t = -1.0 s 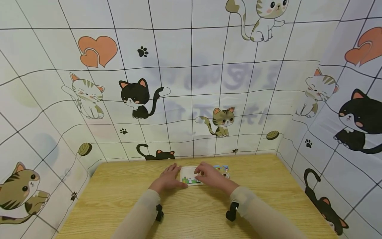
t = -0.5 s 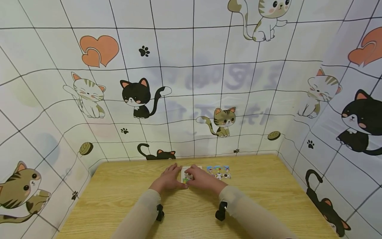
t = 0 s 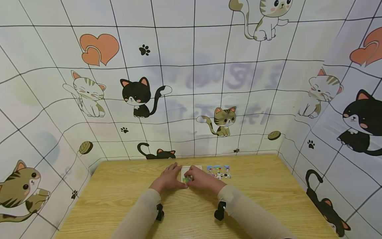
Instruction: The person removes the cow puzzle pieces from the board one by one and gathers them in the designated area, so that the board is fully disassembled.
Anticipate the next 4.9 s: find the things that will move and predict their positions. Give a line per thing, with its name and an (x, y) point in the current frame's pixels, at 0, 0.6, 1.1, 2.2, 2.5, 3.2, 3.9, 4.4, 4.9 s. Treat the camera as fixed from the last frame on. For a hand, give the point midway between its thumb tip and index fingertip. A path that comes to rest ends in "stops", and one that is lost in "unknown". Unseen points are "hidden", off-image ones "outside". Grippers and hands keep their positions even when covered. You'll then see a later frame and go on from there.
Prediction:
green and yellow puzzle piece: (186, 179) (186, 179) (186, 179) (189, 176) (189, 175) (193, 174) (198, 173) (205, 172) (210, 174)
right hand: (187, 181) (187, 181) (188, 180) (191, 175) (192, 174) (195, 174) (200, 173) (207, 172) (212, 174)

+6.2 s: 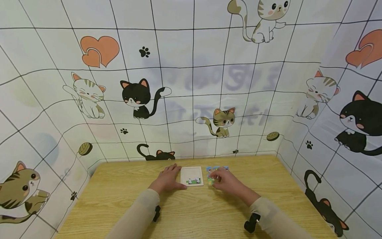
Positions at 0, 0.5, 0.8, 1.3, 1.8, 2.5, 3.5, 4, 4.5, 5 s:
right hand: (214, 182) (215, 185) (214, 185) (214, 185) (214, 184) (206, 181) (193, 182) stops

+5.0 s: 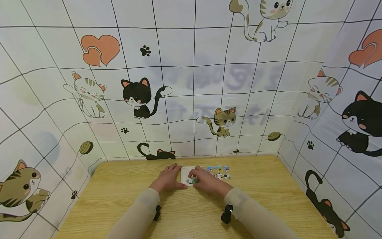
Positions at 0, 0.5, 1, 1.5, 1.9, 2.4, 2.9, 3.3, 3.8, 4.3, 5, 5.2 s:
white and green puzzle piece: (192, 181) (192, 180) (192, 179) (195, 174) (199, 171) (207, 170) (212, 169) (215, 170) (219, 171) (221, 171) (221, 176) (221, 179)
right hand: (193, 182) (193, 183) (193, 180) (195, 175) (200, 173) (206, 172) (212, 171) (216, 172) (220, 171) (222, 172) (223, 177) (222, 180)

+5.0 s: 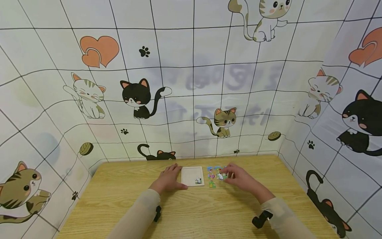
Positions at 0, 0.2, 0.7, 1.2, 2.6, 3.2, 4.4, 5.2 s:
right hand: (224, 177) (223, 180) (223, 183) (223, 184) (223, 184) (209, 179) (199, 182) (199, 183)

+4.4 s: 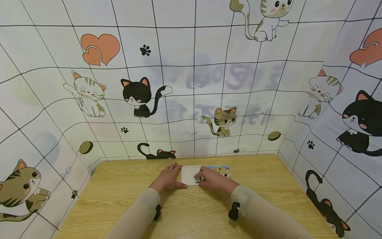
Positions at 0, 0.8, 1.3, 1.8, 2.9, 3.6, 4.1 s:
white puzzle piece with dark markings: (198, 180) (198, 179) (198, 176) (200, 173) (213, 173) (221, 175) (227, 178)
right hand: (198, 182) (199, 182) (198, 178) (200, 175) (212, 175) (222, 177) (228, 180)

